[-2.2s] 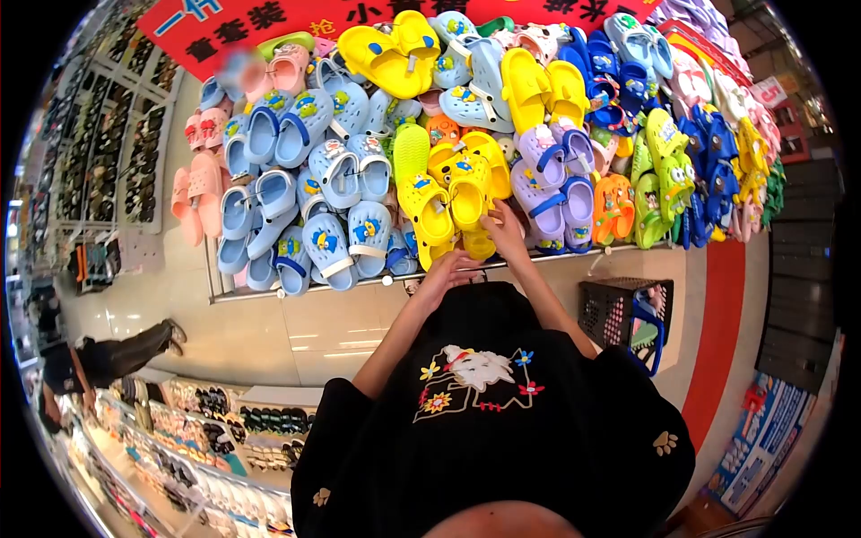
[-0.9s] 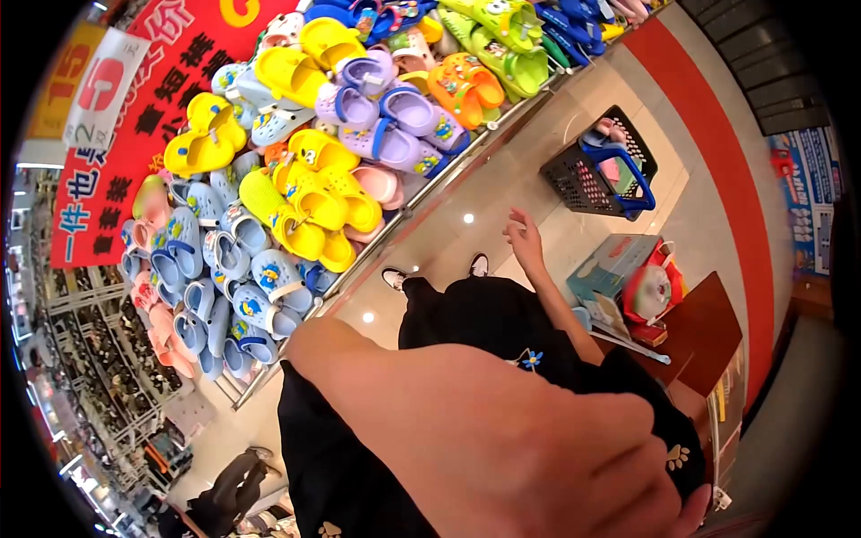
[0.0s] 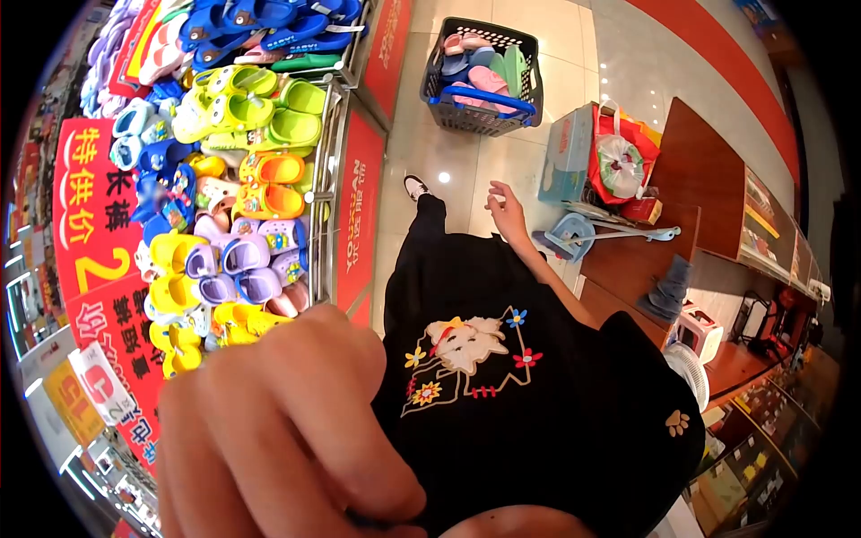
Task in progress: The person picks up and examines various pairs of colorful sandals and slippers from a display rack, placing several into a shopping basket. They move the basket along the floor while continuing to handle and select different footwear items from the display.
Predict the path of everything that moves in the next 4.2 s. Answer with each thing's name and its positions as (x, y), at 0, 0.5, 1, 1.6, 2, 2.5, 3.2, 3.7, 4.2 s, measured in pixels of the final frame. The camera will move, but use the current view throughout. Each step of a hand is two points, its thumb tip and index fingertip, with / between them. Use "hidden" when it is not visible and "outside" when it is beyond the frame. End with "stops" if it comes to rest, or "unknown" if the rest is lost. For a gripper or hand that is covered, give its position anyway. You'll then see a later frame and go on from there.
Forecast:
pair of pale pink clogs with charms: (463, 44) (463, 44) (463, 44) (463, 44) (466, 42) (409, 14) (312, 229) (320, 214) (351, 259)
right hand: (491, 197)/(493, 182) (499, 113)/(500, 102) (488, 52)/(488, 50) (462, 45)/(469, 42) (476, 46)/(477, 47) (451, 16)/(450, 19) (368, 203)/(364, 198) (371, 186)/(365, 186) (372, 218)/(360, 217)

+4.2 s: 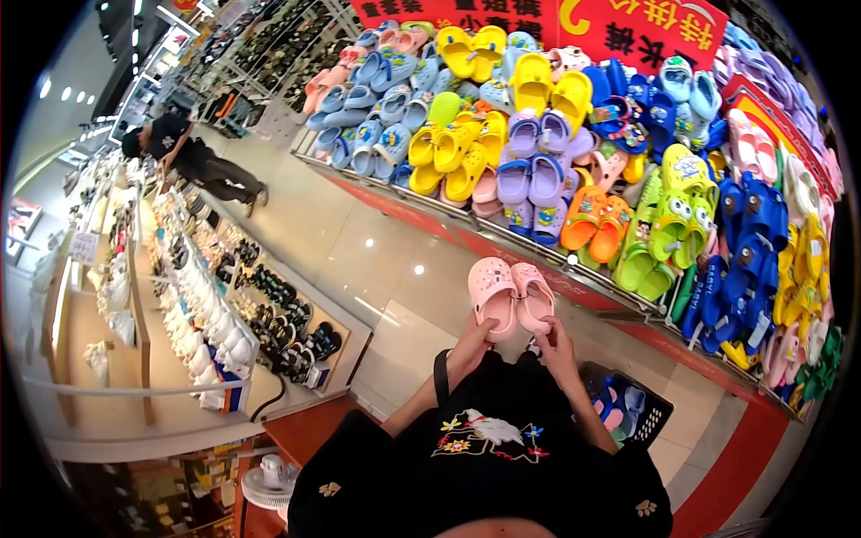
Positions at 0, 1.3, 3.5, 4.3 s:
pair of pale pink clogs with charms: (511, 297) (307, 225) hidden hidden
left hand: (498, 322)/(498, 300) (295, 245)/(303, 241) (309, 185)/(312, 188) (381, 237)/(385, 238)
right hand: (537, 332)/(541, 321) (318, 217)/(320, 222) (346, 273)/(349, 269) (355, 321)/(359, 325)

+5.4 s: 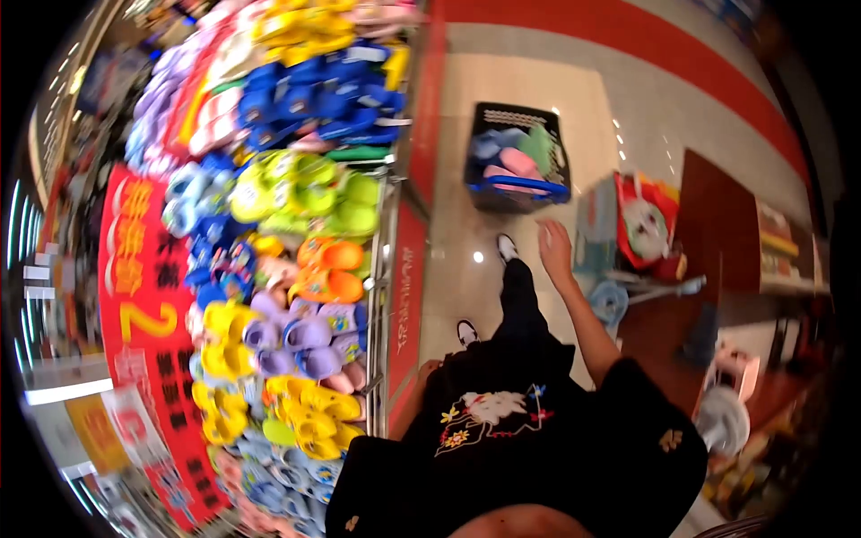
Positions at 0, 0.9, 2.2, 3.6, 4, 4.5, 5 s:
black shopping basket with blue handle: (517, 156) (517, 156) (515, 113) (528, 22) (538, 19) (525, 0) outside
pair of pink slide slippers: (513, 169) (513, 177) (490, 118) stops
left hand: (434, 357)/(439, 357) (496, 267)/(496, 270) (474, 242)/(476, 244) (457, 121)/(456, 126) (458, 100)/(460, 107) (488, 38)/(487, 44) (486, 39)/(484, 46)
right hand: (544, 230)/(541, 222) (516, 178)/(520, 181) (517, 185)/(519, 184) (533, 59)/(533, 60) (565, 61)/(563, 60) (571, 34)/(569, 34) outside

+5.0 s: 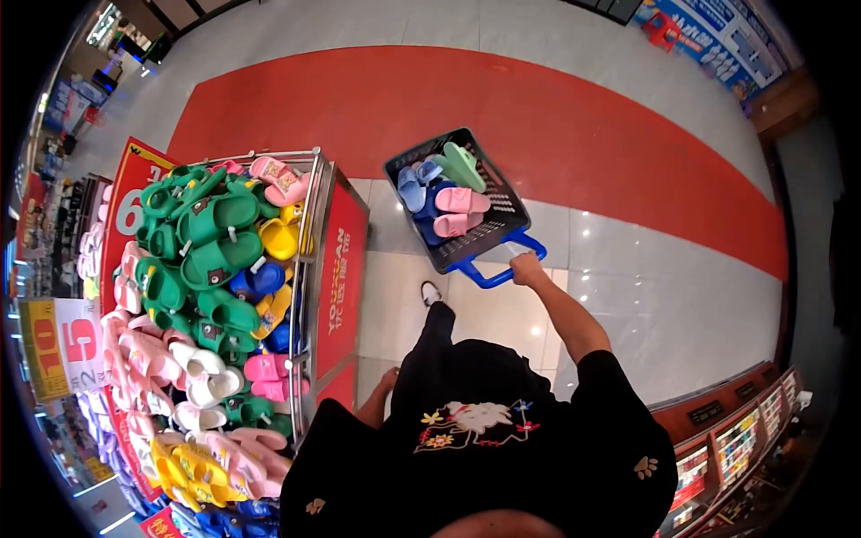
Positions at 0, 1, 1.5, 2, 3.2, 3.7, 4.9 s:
black shopping basket with blue handle: (456, 199) (398, 93) (387, 45) (352, 29) (255, 24) (232, 27) (173, 69)
left hand: (404, 369)/(401, 370) (403, 243)/(404, 247) (400, 46)/(396, 49) (383, 31)/(378, 42) (274, 17)/(277, 24) (247, 25)/(251, 32) (184, 57)/(189, 61)
right hand: (519, 275)/(518, 272) (443, 121)/(445, 119) (420, 84)/(419, 83) (391, 46)/(389, 44) (284, 16)/(285, 16) (254, 18)/(255, 19) (193, 52)/(193, 53)

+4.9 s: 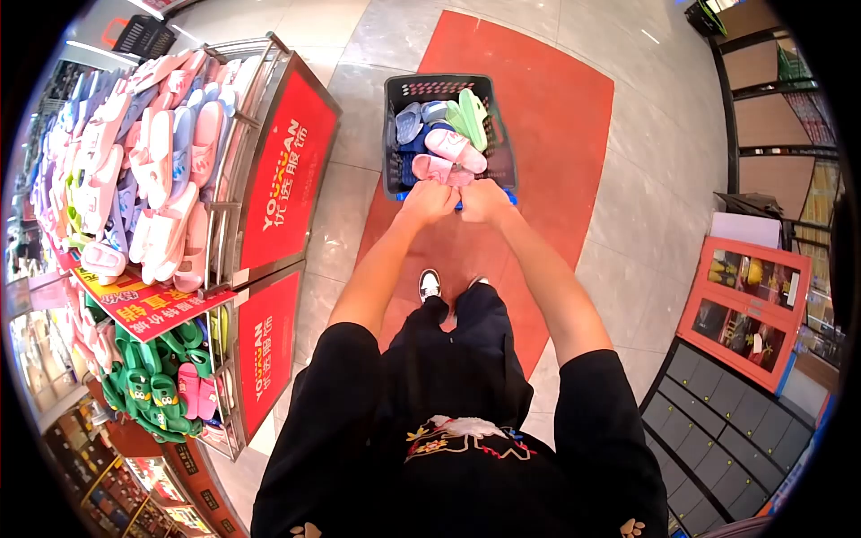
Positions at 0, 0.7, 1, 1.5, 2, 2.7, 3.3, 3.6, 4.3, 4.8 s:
black shopping basket with blue handle: (448, 136) (435, 46) (417, 25) outside outside outside outside outside (204, 1) (206, 9)
pair of pink slide slippers: (449, 157) (449, 157) (449, 157) (449, 157) (449, 157) (449, 157) (449, 157) (449, 157) (449, 157) (222, 12)
left hand: (457, 191)/(443, 202) (446, 71)/(437, 86) (437, 39)/(432, 55) outside/(395, 10) outside outside outside outside outside outside
right hand: (465, 211)/(470, 203) (463, 85)/(463, 83) (458, 48)/(452, 44) (413, 1)/(408, 0) outside outside outside outside (234, 8)/(237, 9) (243, 14)/(250, 15)

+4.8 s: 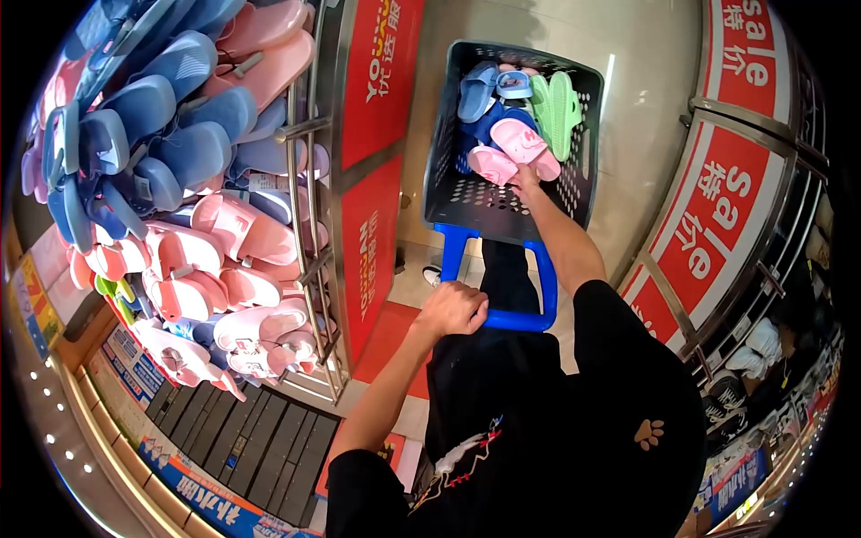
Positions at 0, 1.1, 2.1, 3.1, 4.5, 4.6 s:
black shopping basket with blue handle: (513, 143) (478, 252) (428, 279) (428, 279) (508, 174) (506, 166)
pair of pink slide slippers: (513, 153) (381, 276) (284, 371) (292, 374) stops
left hand: (484, 305)/(474, 306) (425, 349)/(420, 335) (308, 378)/(305, 374) (273, 484)/(276, 483) outside (456, 437)/(454, 422)
right hand: (518, 163)/(520, 165) (440, 327)/(416, 310) (287, 396)/(290, 394) (351, 386)/(348, 378) (466, 330)/(478, 310) (469, 323)/(477, 303)

